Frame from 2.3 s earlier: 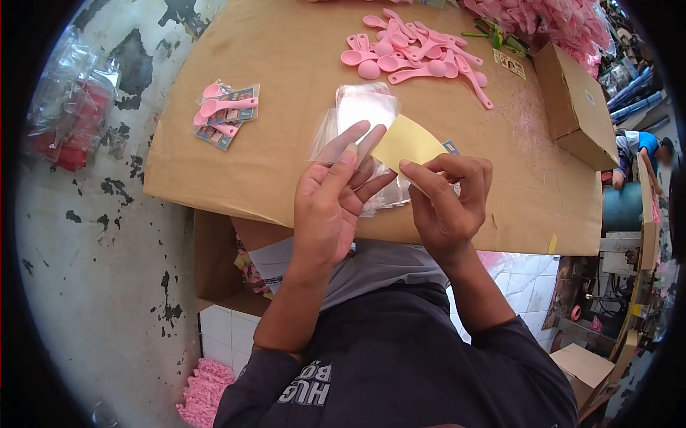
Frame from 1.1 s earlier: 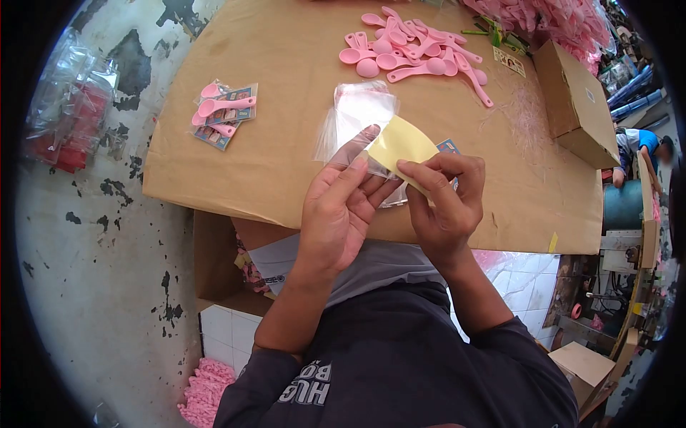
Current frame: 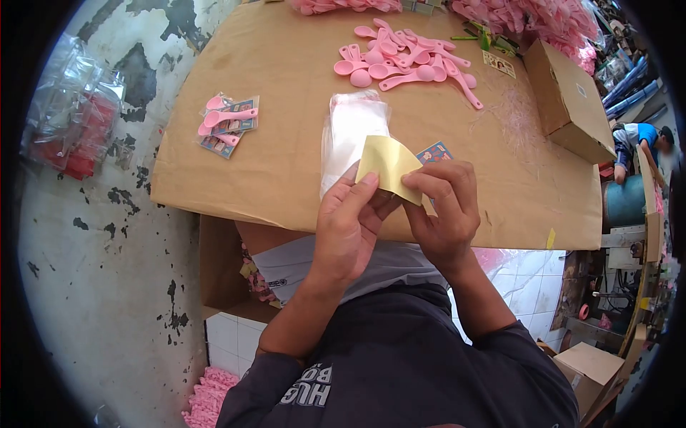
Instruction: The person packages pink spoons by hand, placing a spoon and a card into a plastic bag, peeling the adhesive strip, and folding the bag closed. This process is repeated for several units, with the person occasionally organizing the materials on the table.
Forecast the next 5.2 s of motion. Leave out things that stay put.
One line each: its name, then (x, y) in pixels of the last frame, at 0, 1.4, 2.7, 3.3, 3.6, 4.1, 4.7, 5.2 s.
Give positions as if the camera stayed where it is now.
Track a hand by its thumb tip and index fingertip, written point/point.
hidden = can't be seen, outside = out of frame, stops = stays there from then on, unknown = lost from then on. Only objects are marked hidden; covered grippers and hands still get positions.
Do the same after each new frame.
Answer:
blue picture card with yellow back: (390, 168) (383, 197) (367, 125) (282, 160) (268, 174) (287, 134) (319, 146) (313, 140)
clear plastic bag: (375, 177) (371, 199) (376, 135) (294, 166) (278, 178) (297, 140) (332, 155) (320, 144)
pink plastic spoon: (464, 85) (464, 85) (464, 85) (459, 75) (479, 82) (370, 183) (332, 146) (314, 132)
left hand: (370, 172)/(383, 151) (359, 199)/(357, 153) (382, 107)/(392, 93) (275, 139)/(292, 125) (262, 155)/(277, 140) (268, 115)/(286, 98) (307, 121)/(336, 106) (317, 116)/(339, 103)
right hand: (409, 191)/(412, 174) (403, 204)/(401, 205) (407, 160)/(423, 134) (468, 90)/(475, 83) (485, 92)/(493, 90) (390, 188)/(391, 181) (375, 178)/(378, 167) (367, 169)/(358, 144)

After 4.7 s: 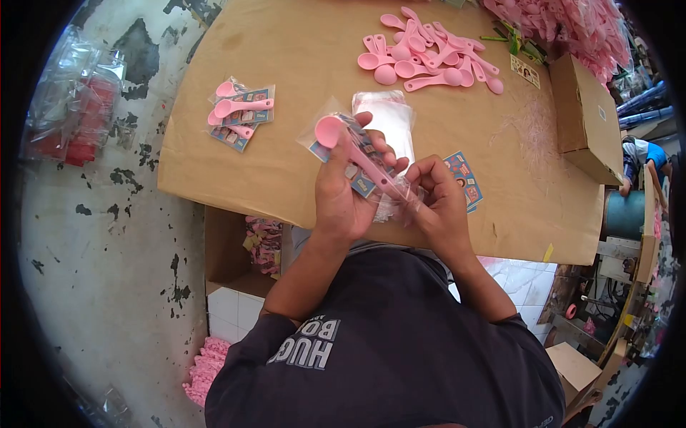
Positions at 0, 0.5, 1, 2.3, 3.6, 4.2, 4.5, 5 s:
blue picture card with yellow back: (345, 158) (337, 149) (395, 172) (418, 202) (408, 234) (395, 285) (370, 264) (235, 117)
clear plastic bag: (357, 166) (345, 153) (401, 195) (418, 199) (409, 228) (395, 279) (371, 260) (234, 114)
pink plastic spoon: (357, 156) (339, 140) (395, 160) hidden (408, 202) (392, 257) (361, 244) (233, 109)
left hand: (334, 132)/(364, 114) (344, 127)/(366, 109) (393, 137)/(427, 135) (428, 183)/(430, 138) (386, 203)/(392, 189) (385, 275)/(372, 232) (364, 263)/(363, 231) (250, 141)/(238, 105)
right hand: (396, 190)/(400, 178) (393, 188)/(389, 168) (415, 183)/(400, 169) (449, 150)/(453, 134) (438, 197)/(428, 195) (412, 263)/(411, 254) (387, 258)/(396, 215) (459, 192)/(484, 177)

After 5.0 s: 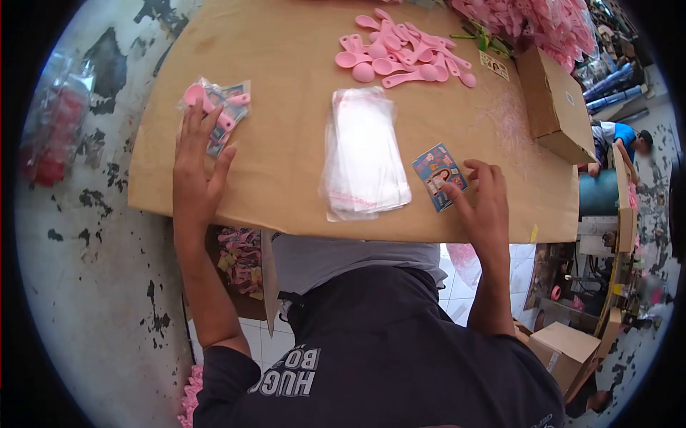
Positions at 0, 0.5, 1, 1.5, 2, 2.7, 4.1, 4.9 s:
blue picture card with yellow back: (212, 118) (212, 103) stops
clear plastic bag: (211, 114) (211, 101) stops
blue picture card with yellow back: (439, 174) (440, 160) (441, 162) (461, 151) (463, 157) (356, 170) (383, 177) (395, 180)
clear plastic bag: (364, 153) (364, 153) (364, 153) (364, 153) (360, 151) (320, 128) (298, 149) (333, 168)
left hand: (228, 143)/(216, 104) (232, 133)/(226, 99) (229, 130)/(215, 94) (323, 147)/(313, 142) (338, 145)/(327, 156) (308, 140)/(318, 149) (308, 153)/(310, 122) (334, 161)/(337, 132)
right hand: (447, 181)/(469, 165) (433, 172)/(462, 162) (452, 167)/(463, 171) (470, 157)/(467, 156) (470, 162)/(469, 162) (377, 181)/(384, 176) (397, 187)/(387, 180) (405, 194)/(397, 182)

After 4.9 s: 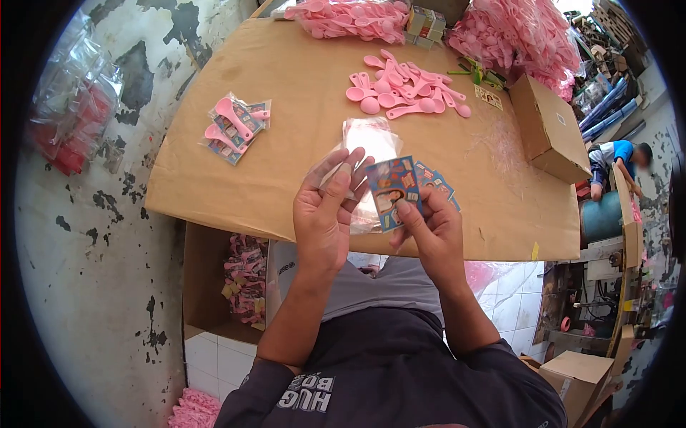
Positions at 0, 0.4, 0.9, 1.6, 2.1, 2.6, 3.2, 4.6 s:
blue picture card with yellow back: (396, 193) (390, 196) (399, 208) (379, 203) (368, 194) (350, 216) (326, 213) (282, 225)
clear plastic bag: (341, 180) (347, 183) (340, 181) (356, 194) (346, 185) (354, 217) (327, 212) (292, 225)
left hand: (342, 168)/(345, 148) (349, 177)/(355, 161) (350, 173)/(352, 155) (361, 185)/(369, 167) (379, 205)/(381, 182) (338, 188)/(329, 143) (314, 186)/(324, 149) (261, 200)/(279, 177)
right hand: (404, 201)/(397, 193) (401, 204)/(393, 197) (410, 215)/(405, 208) (403, 212)/(398, 208) (395, 203)/(392, 192) (380, 225)/(383, 228) (360, 220)/(370, 218) (401, 118)/(386, 104)

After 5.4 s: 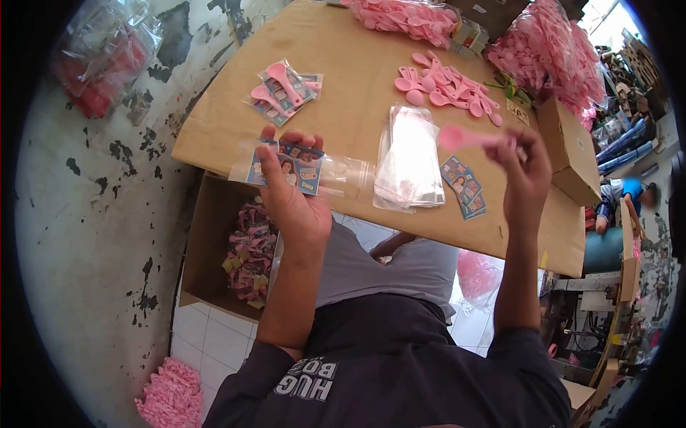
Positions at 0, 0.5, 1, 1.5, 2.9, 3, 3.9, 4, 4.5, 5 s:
blue picture card with yellow back: (286, 168) (342, 163) (337, 159) (334, 163) (389, 178) (386, 176) (420, 219) (416, 220) stops
clear plastic bag: (300, 170) (351, 169) (345, 165) (343, 169) (398, 183) (393, 183) (421, 217) stops
pink plastic spoon: (474, 139) (395, 195) (396, 188) (408, 187) (390, 170) (386, 167) (438, 190) (431, 191) hidden hidden
left hand: (259, 146)/(275, 123) (332, 143)/(349, 121) (337, 143)/(349, 121) (342, 147)/(345, 121) (399, 152)/(412, 141) (396, 152)/(410, 141) (439, 193)/(443, 175) (433, 193)/(437, 181) (437, 208)/(433, 159) (441, 204)/(435, 170)
right hand: (504, 140)/(504, 131) (437, 202)/(436, 194) (442, 200)/(439, 194) (446, 200)/(444, 197) (459, 214)/(466, 207) (476, 208)/(489, 195) (438, 209)/(455, 159) (433, 212)/(448, 161) (453, 174)/(457, 158) (523, 164)/(527, 159)

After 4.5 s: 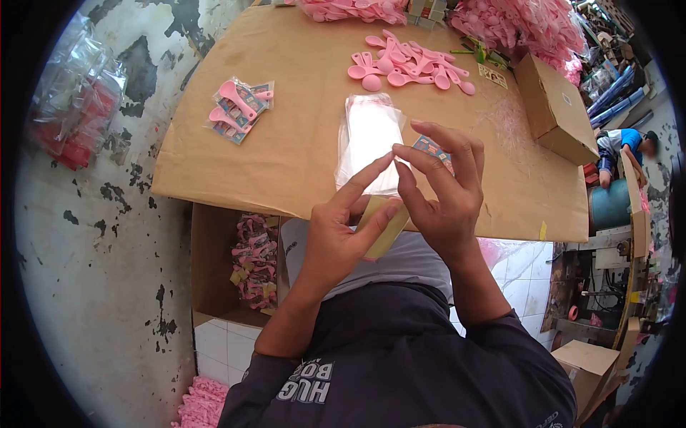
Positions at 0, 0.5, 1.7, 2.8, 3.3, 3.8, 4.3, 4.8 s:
blue picture card with yellow back: (383, 225) (384, 221) (390, 220) (247, 124) (252, 129) stops
clear plastic bag: (383, 219) (385, 216) (390, 218) (243, 123) (248, 127) stops
blue picture card with yellow back: (431, 153) (431, 153) (431, 153) (431, 153) (434, 155) (423, 136) (378, 145) (362, 165)
clear plastic bag: hidden (378, 144) (378, 144) (378, 144) (367, 149) (361, 145) (303, 152) (311, 152)
left hand: (393, 204)/(382, 151) (396, 199)/(388, 161) (360, 204)/(368, 199) (251, 143)/(252, 111) (354, 150)/(339, 154) (344, 143)/(341, 143) (291, 134)/(288, 130) (315, 142)/(312, 129)
right hand: (406, 163)/(403, 146) (490, 136)/(494, 129) (425, 190)/(415, 196) (450, 167)/(465, 157) (446, 160)/(455, 162) (442, 143)/(436, 153) (396, 150)/(402, 159) (390, 167)/(383, 169)

